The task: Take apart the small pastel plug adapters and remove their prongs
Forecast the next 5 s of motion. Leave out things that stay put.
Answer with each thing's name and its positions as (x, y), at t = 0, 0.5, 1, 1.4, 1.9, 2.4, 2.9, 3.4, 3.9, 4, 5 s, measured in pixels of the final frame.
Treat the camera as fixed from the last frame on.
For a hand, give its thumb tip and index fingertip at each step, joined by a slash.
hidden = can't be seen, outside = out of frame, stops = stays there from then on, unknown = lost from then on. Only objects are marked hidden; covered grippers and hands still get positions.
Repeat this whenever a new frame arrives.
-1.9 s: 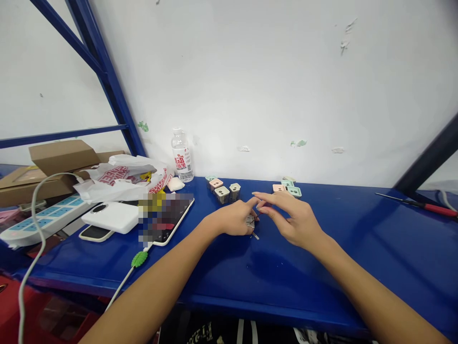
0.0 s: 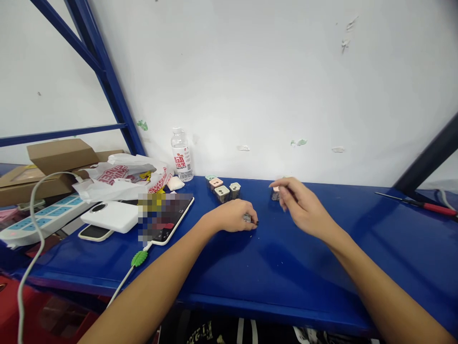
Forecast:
small red-handled screwdriver: (280, 199) (269, 216) (274, 203) (274, 207) (274, 209) (276, 208) (262, 217) (263, 216) (268, 207) (269, 207) (275, 200)
smoky plug adapter with cream face: (248, 219) (247, 217) (252, 211) (252, 212) (253, 215) (244, 210) (243, 213) (243, 218) (244, 220) stops
left hand: (255, 228)/(256, 227) (256, 226)/(257, 224) (256, 218)/(266, 183) (255, 219)/(267, 183) (255, 221)/(268, 182) (245, 217)/(257, 210) (245, 221)/(253, 223) (242, 225)/(253, 228) (253, 238)/(254, 232) (254, 236)/(253, 233) (251, 236)/(267, 205)
right hand: (279, 190)/(269, 188) (263, 220)/(261, 223) (258, 202)/(266, 210) (256, 207)/(264, 214) (253, 212)/(264, 216) (268, 193)/(269, 206) (259, 206)/(259, 218) (260, 205)/(260, 216) (270, 195)/(266, 206) (271, 195)/(266, 205) (275, 195)/(278, 196)

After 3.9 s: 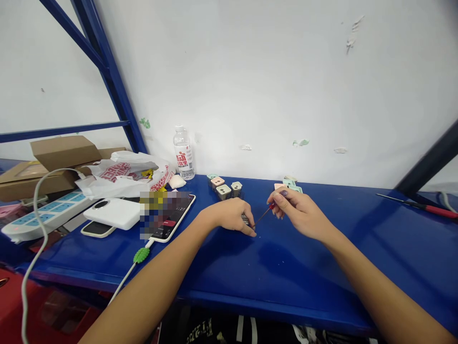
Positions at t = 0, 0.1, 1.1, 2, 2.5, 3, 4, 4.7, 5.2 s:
small red-handled screwdriver: (271, 206) (271, 206) (278, 200) (274, 201) (269, 204) (268, 204) (270, 204) (267, 206) (266, 206)
smoky plug adapter with cream face: (245, 219) (245, 219) (248, 218) (252, 222) stops
left hand: (255, 237)/(255, 231) (256, 235)/(255, 232) (253, 235)/(269, 205) (253, 232)/(267, 209) (256, 234)/(268, 210) (255, 235)/(269, 209) (256, 235)/(269, 211) stops
right hand: (273, 195)/(269, 205) (274, 194)/(269, 205) (278, 195)/(281, 195) (266, 203)/(267, 204) (272, 199)/(264, 179) (274, 201)/(267, 175) (266, 205)/(261, 187) (271, 203)/(260, 189) (272, 203)/(262, 187)

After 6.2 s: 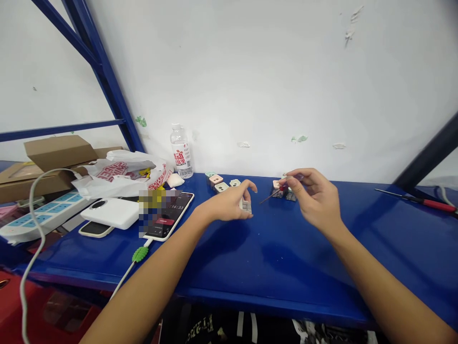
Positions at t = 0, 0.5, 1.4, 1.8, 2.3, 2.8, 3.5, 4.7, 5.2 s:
small red-handled screwdriver: (277, 190) (277, 191) (276, 195) (275, 195) (294, 186) (317, 196) stops
smoky plug adapter with cream face: (245, 204) (233, 189) hidden hidden hidden hidden (228, 186) stops
pink plug adapter body: (277, 183) (277, 183) (277, 183) (277, 183) (277, 183) (276, 185) (257, 202) (242, 200) (241, 199)
smoky translucent adapter shell: hidden hidden hidden hidden (278, 191) (276, 194) (268, 204) (269, 203) (271, 198)
left hand: (252, 218)/(256, 194) (245, 207)/(239, 183) (243, 213)/(247, 209) (246, 212)/(249, 208) (244, 213)/(248, 207) (233, 199)/(244, 185) (261, 217)/(262, 195) (246, 205)/(245, 198) (244, 210)/(242, 198)
right hand: (287, 179)/(285, 179) (279, 185)/(279, 183) (274, 189)/(275, 186) (273, 190)/(273, 186) (286, 182)/(281, 181) (281, 193)/(279, 191) (260, 217)/(258, 195) (269, 206)/(270, 198) (267, 199)/(271, 196)

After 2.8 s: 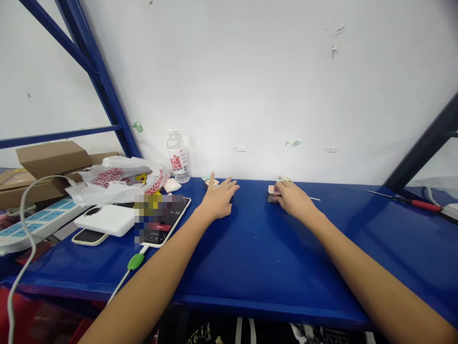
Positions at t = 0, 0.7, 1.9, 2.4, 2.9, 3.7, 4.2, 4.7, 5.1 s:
pink plug adapter body: (272, 189) (253, 207) (238, 204) (238, 204) (239, 201) stops
smoky translucent adapter shell: (272, 198) (264, 208) (265, 207) (267, 202) (264, 199) stops
clear plastic adapter insert: hidden hidden (244, 216) (244, 216) (244, 217) (254, 205) (253, 207) (252, 205) (249, 212)
left hand: (231, 204)/(241, 189) (258, 221)/(259, 199) (243, 209)/(242, 202) (241, 214)/(239, 202) (243, 206)/(244, 189) (244, 195)/(239, 204) (251, 198)/(243, 209) (255, 193)/(249, 203) (258, 196)/(251, 206)
right hand: (277, 196)/(276, 194) (256, 221)/(254, 199) (265, 210)/(266, 202) (263, 202)/(267, 199) (245, 218)/(248, 216) (257, 202)/(252, 199) (254, 202)/(254, 206) (250, 207)/(254, 217) (249, 213)/(254, 222)

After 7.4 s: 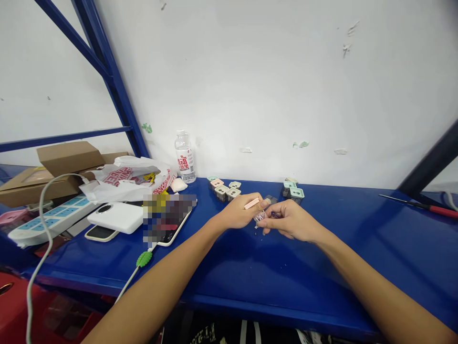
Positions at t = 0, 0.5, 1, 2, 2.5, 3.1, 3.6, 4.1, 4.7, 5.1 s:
clear plastic adapter insert: (260, 217) (260, 217) (259, 211) (262, 217) (262, 205) (260, 205) (260, 204) (262, 203) (263, 203) (265, 199)
left hand: (271, 200)/(260, 213) (270, 201)/(259, 212) (266, 194)/(258, 206) (274, 202)/(262, 213) (263, 191)/(258, 202) (261, 192)/(254, 203) (262, 191)/(254, 203) (258, 193)/(255, 204) (258, 193)/(262, 206) (263, 191)/(260, 192)
right hand: (257, 222)/(263, 230) (257, 222)/(266, 229) (256, 212)/(263, 220) (258, 224)/(273, 228) (257, 208)/(262, 220) (258, 207)/(263, 227) (259, 206)/(261, 226) (257, 206)/(264, 228) (255, 204)/(262, 224) (265, 204)/(270, 222)

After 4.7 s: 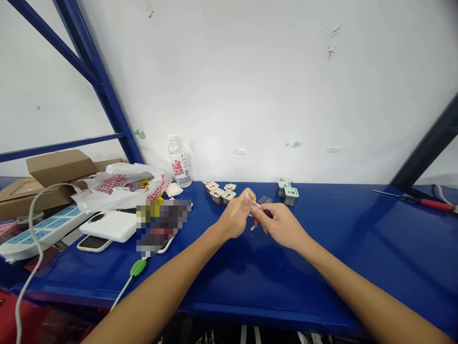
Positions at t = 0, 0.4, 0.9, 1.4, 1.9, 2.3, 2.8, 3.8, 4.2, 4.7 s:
pink plug adapter body: (247, 201) (244, 197) (250, 200) (253, 201) (241, 204) (238, 210) (239, 213) (240, 210) (244, 207) (249, 210)
clear plastic adapter insert: (255, 205) (257, 201) (262, 204) (259, 202) (245, 205) (241, 211) (241, 215) (243, 211) (247, 207) (253, 210)
small metal prong: (253, 227) (253, 227) (253, 227) (253, 227) (253, 227) (252, 228) (253, 227) (255, 217) stops
left hand: (249, 196)/(255, 208) (255, 194)/(253, 195) (259, 198)/(266, 197) (260, 203)/(265, 194) (251, 215)/(247, 205) (245, 223)/(243, 212) (245, 225)/(243, 214) (249, 228)/(246, 211) (253, 225)/(250, 205) (256, 229)/(256, 208)
right hand: (248, 207)/(256, 226) (257, 206)/(263, 225) (256, 210)/(265, 228) (258, 206)/(267, 223) (262, 202)/(264, 213) (258, 227)/(252, 228) (258, 227)/(252, 231) (257, 210)/(259, 210) (257, 214)/(260, 213) (255, 215)/(261, 208)

